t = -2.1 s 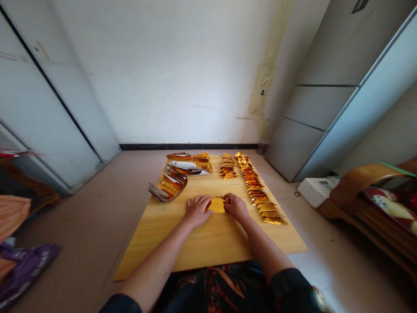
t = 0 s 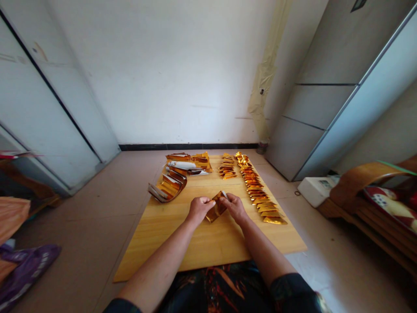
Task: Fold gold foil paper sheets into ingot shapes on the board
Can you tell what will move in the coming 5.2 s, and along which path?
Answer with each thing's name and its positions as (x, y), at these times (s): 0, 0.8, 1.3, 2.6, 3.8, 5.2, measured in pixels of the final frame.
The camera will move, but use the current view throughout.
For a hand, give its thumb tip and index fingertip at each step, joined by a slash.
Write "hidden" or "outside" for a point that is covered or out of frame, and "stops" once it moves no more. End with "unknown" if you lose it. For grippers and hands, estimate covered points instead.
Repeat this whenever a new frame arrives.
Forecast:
left hand: (215, 202)/(210, 209) (211, 198)/(210, 206) (211, 202)/(211, 201) (213, 217)/(216, 206) unknown
right hand: (220, 198)/(223, 203) (220, 201)/(221, 207) (221, 204)/(222, 205) (226, 211)/(225, 204) (215, 217)/(219, 212) (220, 216)/(219, 219)

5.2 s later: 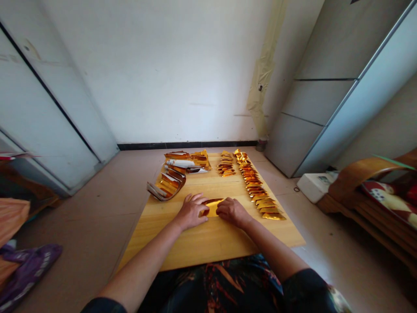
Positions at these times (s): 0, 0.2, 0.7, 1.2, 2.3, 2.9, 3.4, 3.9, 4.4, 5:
left hand: (207, 218)/(209, 212) (205, 216)/(208, 209) (208, 215)/(208, 212) (211, 218)/(209, 212) (203, 203)/(206, 197) (203, 205)/(205, 194) (203, 204)/(205, 196) (203, 203)/(206, 197) (205, 204)/(206, 203) (204, 205)/(207, 202)
right hand: (220, 213)/(218, 216) (220, 213)/(221, 217) (220, 211)/(221, 215) (220, 209)/(221, 213) (221, 201)/(219, 203) (221, 201)/(221, 197) (221, 201)/(222, 197) (221, 201)/(221, 199) (221, 201)/(221, 202) (225, 201)/(222, 199)

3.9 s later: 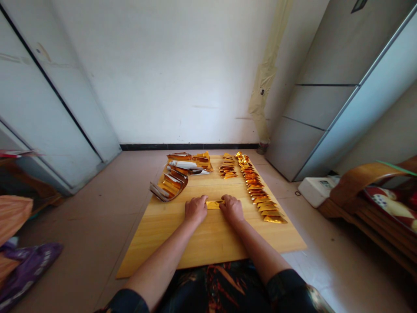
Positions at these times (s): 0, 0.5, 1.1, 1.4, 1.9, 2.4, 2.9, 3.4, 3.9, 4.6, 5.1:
left hand: (204, 204)/(207, 198) (206, 205)/(207, 205) (205, 206)/(208, 204) (205, 207)/(209, 203) (204, 207)/(206, 202) (202, 207)/(207, 202) (202, 208)/(206, 200) (202, 209)/(206, 208) (206, 211)/(210, 204) stops
right hand: (222, 203)/(222, 201) (222, 203)/(222, 204) (226, 203)/(223, 200) (214, 204)/(211, 205) (210, 207)/(212, 205) (222, 208)/(220, 206) (227, 208)/(223, 198) (226, 207)/(222, 205) (226, 208)/(222, 202) (225, 209)/(222, 201) (228, 208)/(226, 199)

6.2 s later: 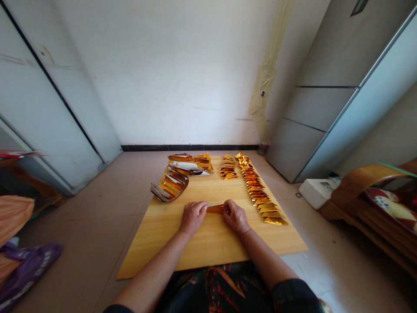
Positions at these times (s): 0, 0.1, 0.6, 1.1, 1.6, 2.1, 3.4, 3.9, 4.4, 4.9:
left hand: (205, 207)/(209, 204) (206, 208)/(209, 205) (206, 209)/(209, 206) (203, 207)/(208, 202) (202, 205)/(205, 197) (204, 211)/(206, 214) (204, 212)/(201, 215) (202, 212)/(202, 212) (208, 214)/(208, 216) (203, 220)/(209, 217)
right hand: (227, 212)/(224, 210) (226, 212)/(224, 209) (222, 211)/(218, 212) (219, 212)/(217, 215) (220, 213)/(219, 216) (221, 211)/(221, 215) (221, 209)/(223, 208) (220, 209)/(223, 207) (216, 209)/(214, 210) (213, 212)/(214, 208)

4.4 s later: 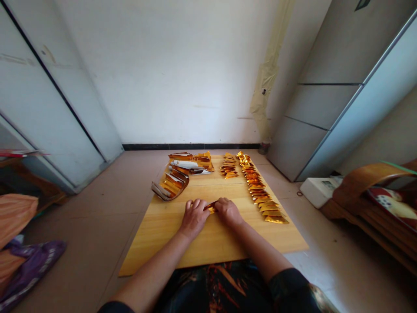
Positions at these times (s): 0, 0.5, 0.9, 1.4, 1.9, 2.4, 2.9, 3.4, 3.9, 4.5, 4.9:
left hand: (208, 212)/(209, 214) (204, 218)/(210, 215) (199, 221)/(207, 218) (199, 221)/(207, 218) (198, 222)/(207, 218) (204, 217)/(205, 218) (198, 214)/(200, 212) (200, 215)/(201, 208) (198, 212)/(202, 213) (203, 212)/(203, 213) (200, 212)/(198, 207)
right hand: (217, 207)/(214, 209) (213, 210)/(215, 206) (207, 212)/(215, 204) (216, 212)/(217, 206) (226, 209)/(224, 207) (212, 212)/(207, 213) (213, 211)/(208, 212) (218, 207)/(217, 206) (222, 206)/(218, 204) (222, 206)/(218, 205) (220, 209)/(217, 207)

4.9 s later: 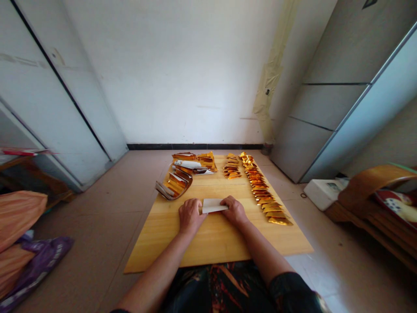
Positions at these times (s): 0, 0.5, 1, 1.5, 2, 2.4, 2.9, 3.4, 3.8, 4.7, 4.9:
left hand: (203, 211)/(201, 207) (201, 214)/(207, 211) (200, 218)/(208, 213) (210, 212)/(209, 214) (209, 212)/(208, 213) (209, 212)/(209, 213) stops
right hand: (223, 209)/(220, 207) (227, 213)/(220, 212) (226, 216)/(223, 216) (228, 208)/(224, 208) (221, 205)/(219, 205) (222, 205)/(219, 204) (217, 206)/(217, 205) (228, 203)/(224, 195) (222, 202)/(216, 191) (220, 202)/(218, 203) (217, 206)/(218, 207)

